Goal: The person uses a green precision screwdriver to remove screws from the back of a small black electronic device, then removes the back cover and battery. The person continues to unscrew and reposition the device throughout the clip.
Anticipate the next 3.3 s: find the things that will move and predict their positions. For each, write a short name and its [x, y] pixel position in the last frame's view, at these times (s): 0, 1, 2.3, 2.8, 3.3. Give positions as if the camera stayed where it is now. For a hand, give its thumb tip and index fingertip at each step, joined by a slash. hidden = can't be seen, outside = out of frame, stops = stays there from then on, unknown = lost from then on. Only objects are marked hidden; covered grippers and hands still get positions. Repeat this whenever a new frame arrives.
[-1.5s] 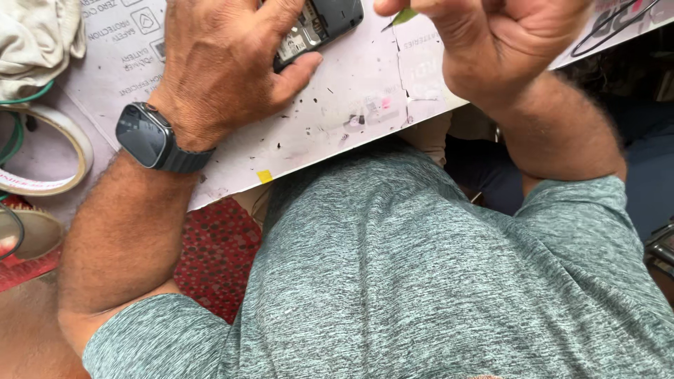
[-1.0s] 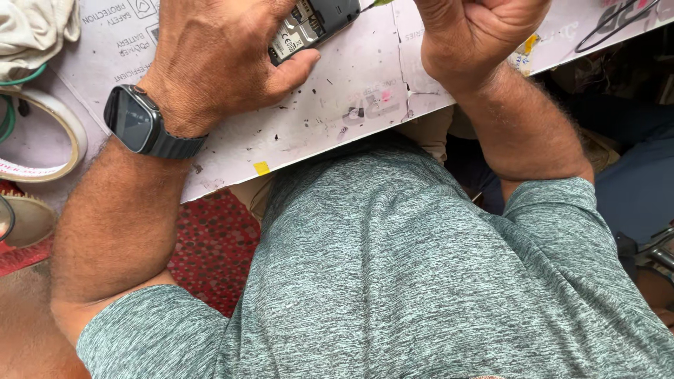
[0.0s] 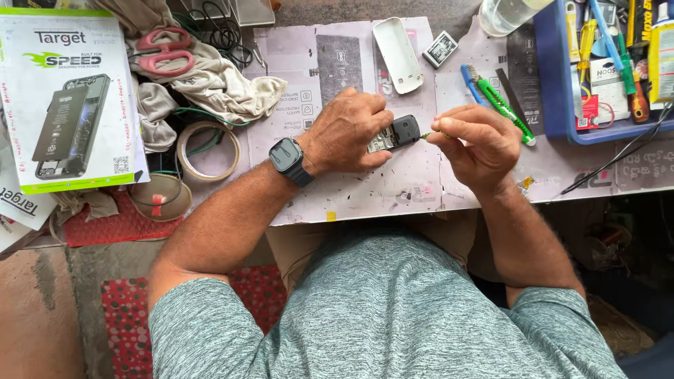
small black mobile phone: [386, 137] [382, 136] [379, 133] [370, 135] [365, 139]
left hand: [385, 157]/[384, 124] [387, 152]/[389, 121] [384, 147]/[385, 115] [376, 149]/[366, 125] [366, 151]/[366, 129]

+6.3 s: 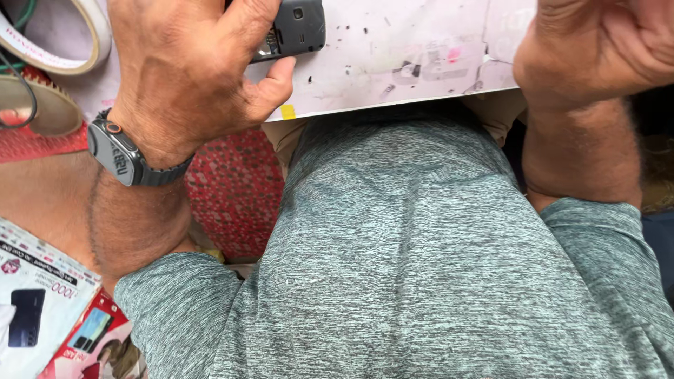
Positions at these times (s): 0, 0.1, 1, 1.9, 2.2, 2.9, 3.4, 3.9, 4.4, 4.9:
small black mobile phone: [263, 35] [262, 43] [264, 60] [266, 60] [272, 61] [323, 28] [335, 26] [333, 23] [342, 21] [346, 0]
left hand: [262, 67]/outside [264, 72]/outside [264, 87]/[253, 30] [263, 89]/[257, 26] [275, 87]/[262, 32] [309, 79]/outside [282, 78]/outside [285, 73]/outside [312, 78]/[247, 9] [320, 69]/outside

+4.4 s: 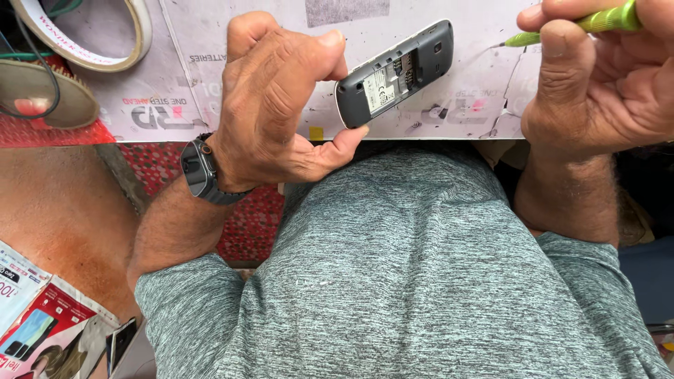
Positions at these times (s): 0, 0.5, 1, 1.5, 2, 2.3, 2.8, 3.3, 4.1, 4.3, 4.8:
small black mobile phone: [395, 75] [394, 55] [403, 58] [402, 60] [399, 57] [383, 69] [384, 70] [386, 61] [381, 49] [384, 48] [384, 45]
green precision screwdriver: [577, 26] [582, 32] [572, 21] [558, 24] [499, 35] [484, 61] [474, 64] [483, 58] [457, 63] stops
left hand: [348, 114]/[326, 56] [354, 106]/[345, 21] [389, 91]/[411, 30] [391, 94]/[412, 36] [385, 92]/[409, 39] [378, 102]/[397, 52] [379, 102]/[392, 52] [377, 85]/[397, 36] [383, 85]/[400, 23] [383, 83]/[403, 21] [383, 81]/[403, 18]
right hand: [556, 37]/outside [550, 47]/outside [545, 51]/outside [534, 55]/outside [488, 62]/[536, 26] [488, 69]/[514, 62] [493, 89]/[505, 71] [502, 45]/[510, 35] [461, 60]/[475, 44] [456, 69]/[481, 52] [446, 84]/[475, 61]

